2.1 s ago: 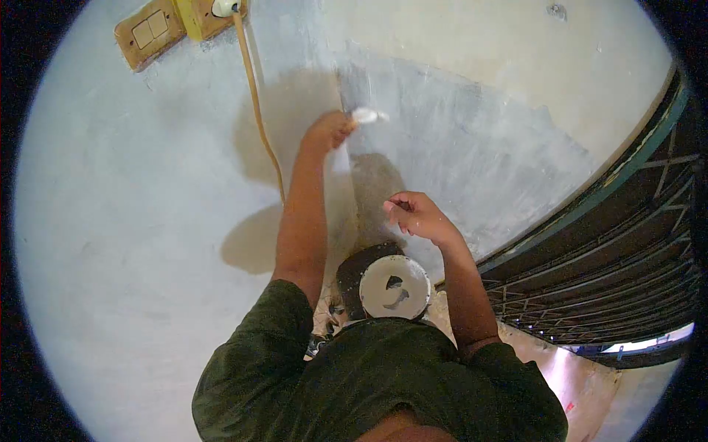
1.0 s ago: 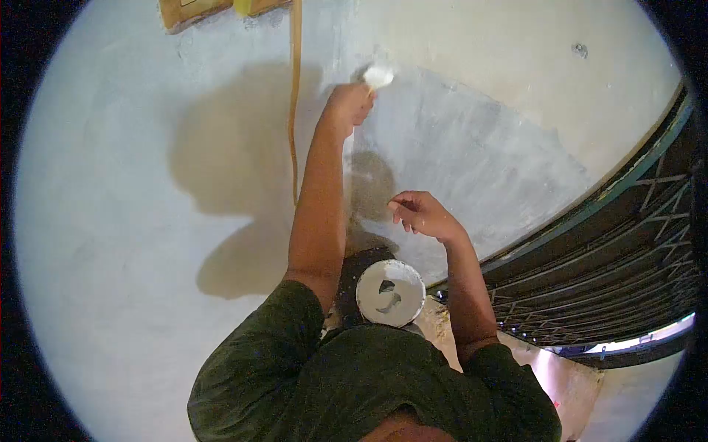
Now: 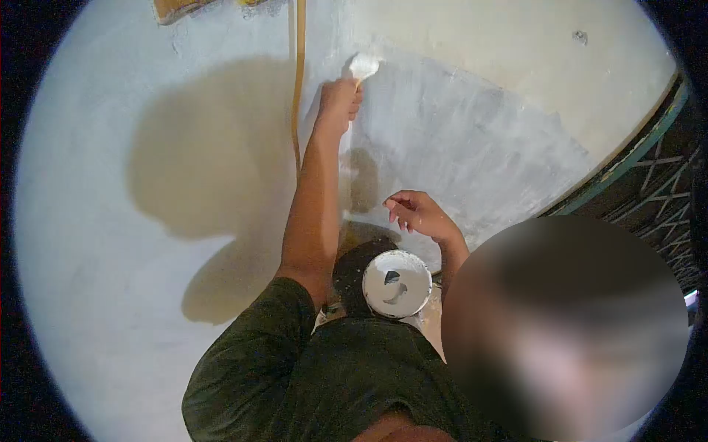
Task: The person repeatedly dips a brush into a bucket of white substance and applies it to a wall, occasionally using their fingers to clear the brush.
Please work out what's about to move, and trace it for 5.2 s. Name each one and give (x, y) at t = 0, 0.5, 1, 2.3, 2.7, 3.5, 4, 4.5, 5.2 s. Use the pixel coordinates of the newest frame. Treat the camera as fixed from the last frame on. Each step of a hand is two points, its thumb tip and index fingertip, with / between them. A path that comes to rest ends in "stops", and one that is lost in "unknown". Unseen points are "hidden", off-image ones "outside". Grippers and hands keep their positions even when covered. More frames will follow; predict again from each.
paintbrush with wooden handle: (362, 69) (356, 151) (361, 59) (378, 120) (385, 196) (382, 165) (380, 175) (380, 72) (361, 174)
left hand: (358, 85)/(361, 90) (355, 162)/(355, 170) (356, 76)/(359, 85) (371, 138)/(375, 145) (381, 196)/(381, 203) (379, 177)/(380, 185) (372, 182)/(373, 188) (371, 89)/(375, 104) (359, 175)/(360, 181)
right hand: (390, 206)/(389, 210) (390, 214)/(388, 218) (388, 214)/(388, 218) (409, 235)/(407, 243) (417, 238)/(413, 244) (408, 238)/(405, 245) (403, 250)/(402, 258) (400, 196)/(398, 201) (394, 218)/(391, 222)

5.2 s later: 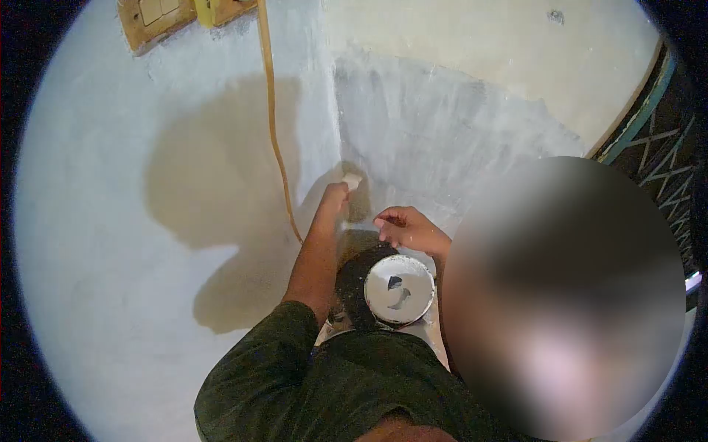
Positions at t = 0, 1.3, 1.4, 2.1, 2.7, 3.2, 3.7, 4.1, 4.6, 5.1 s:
paintbrush with wooden handle: (351, 182) (377, 157) (374, 127) (342, 88) (335, 122) (343, 126) (346, 186) (344, 147) (356, 173) (357, 162)
left hand: (349, 183)/(350, 189) (369, 162)/(369, 171) (370, 132)/(365, 143) (339, 106)/(342, 110) (330, 131)/(328, 141) (342, 138)/(348, 147) (344, 189)/(346, 195) (342, 153)/(343, 157) (357, 186)/(360, 192) (353, 158)/(356, 164)
right hand: (379, 223)/(378, 227) (414, 232)/(410, 235) (420, 222)/(416, 226) (427, 208)/(422, 211) (402, 230)/(404, 237) (400, 241)/(397, 241) (395, 249)/(392, 251) (379, 239)/(381, 245) (412, 256)/(411, 260) (419, 249)/(416, 251)

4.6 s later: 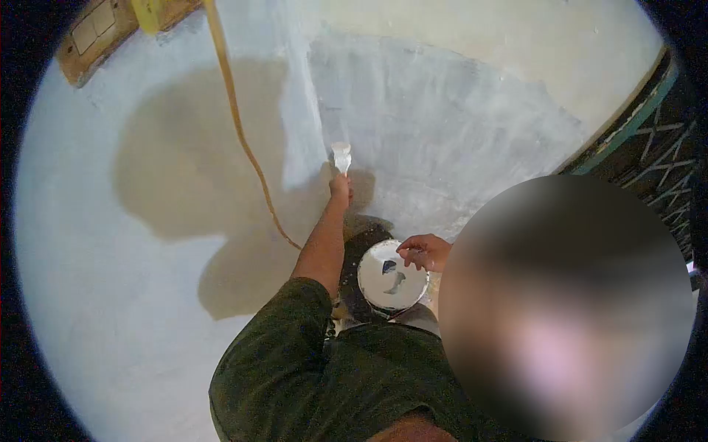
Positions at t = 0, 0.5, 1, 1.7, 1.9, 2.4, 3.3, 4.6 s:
paintbrush with wooden handle: (343, 161) (343, 152) (319, 115) (329, 163) (325, 136) (363, 194) (341, 68) (385, 127)
left hand: (345, 174)/(348, 181) (338, 148)/(341, 153) (315, 132)/(322, 140) (323, 171)/(327, 177) (321, 153)/(325, 160) (357, 191)/(360, 203) (333, 85)/(341, 100) (385, 150)/(385, 158)
right hand: (404, 253)/(404, 257) (410, 248)/(408, 248) (396, 248)/(394, 248) (406, 247)/(403, 248) (404, 243)/(401, 244) (413, 253)/(411, 256) (398, 233)/(390, 230) (406, 249)/(404, 254)

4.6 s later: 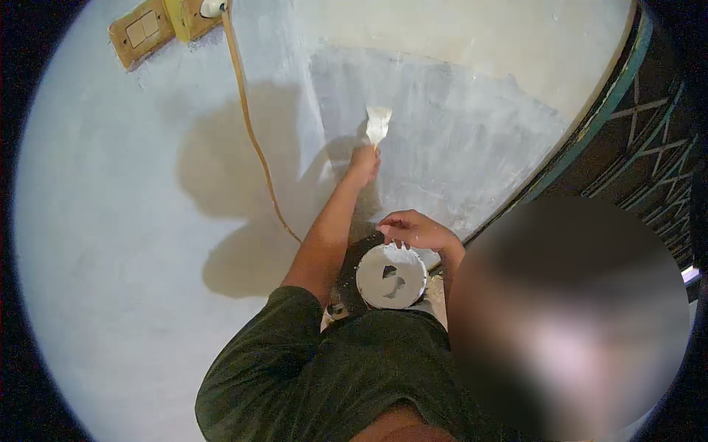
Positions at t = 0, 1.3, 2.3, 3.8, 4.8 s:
paintbrush with wooden handle: (376, 129) (388, 157) (420, 127) (394, 234) (395, 283)
left hand: (376, 150)/(376, 157) (384, 173)/(386, 183) (419, 143)/(422, 157) (393, 262)/(399, 263) (342, 284)/(352, 293)
right hand: (384, 230)/(385, 237) (404, 237)/(402, 242) (414, 237)/(413, 247) (388, 264)/(386, 264) (395, 288)/(398, 292)

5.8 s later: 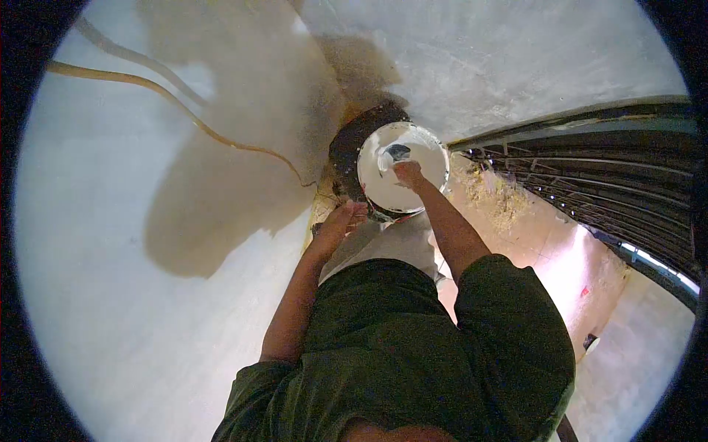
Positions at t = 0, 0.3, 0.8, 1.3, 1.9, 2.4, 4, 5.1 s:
paintbrush with wooden handle: (388, 162) (388, 175) (408, 170) (509, 131) (528, 122) (678, 134) (502, 135) (556, 123)
left hand: (350, 202)/(365, 208) (355, 201)/(367, 207) (371, 194)/(383, 199) (429, 198)/(433, 199) (490, 192)/(487, 201) (512, 199)/(512, 205) (493, 176)/(495, 191) (530, 210)/(530, 206)
right hand: (396, 173)/(398, 172) (391, 183)/(395, 183) (423, 193)/(415, 185) (502, 156)/(495, 152) (523, 133)/(510, 141) (677, 144)/(660, 147) (497, 144)/(499, 147) (543, 139)/(538, 142)

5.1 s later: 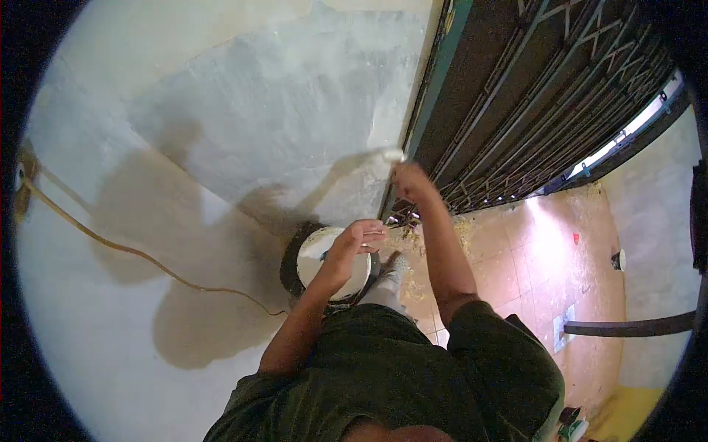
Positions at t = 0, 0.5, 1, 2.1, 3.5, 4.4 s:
paintbrush with wooden handle: (394, 157) (417, 70) (405, 124) (400, 97) (388, 108) (403, 110)
left hand: (360, 229)/(379, 226) (362, 231)/(382, 227) (371, 234)/(391, 229) (352, 239)/(376, 235) (345, 238)/(366, 237) (350, 230)/(369, 232)
right hand: (392, 175)/(393, 180) (416, 92)/(410, 114) (403, 135)/(404, 142) (404, 100)/(405, 108) (388, 133)/(387, 149) (405, 132)/(394, 154)

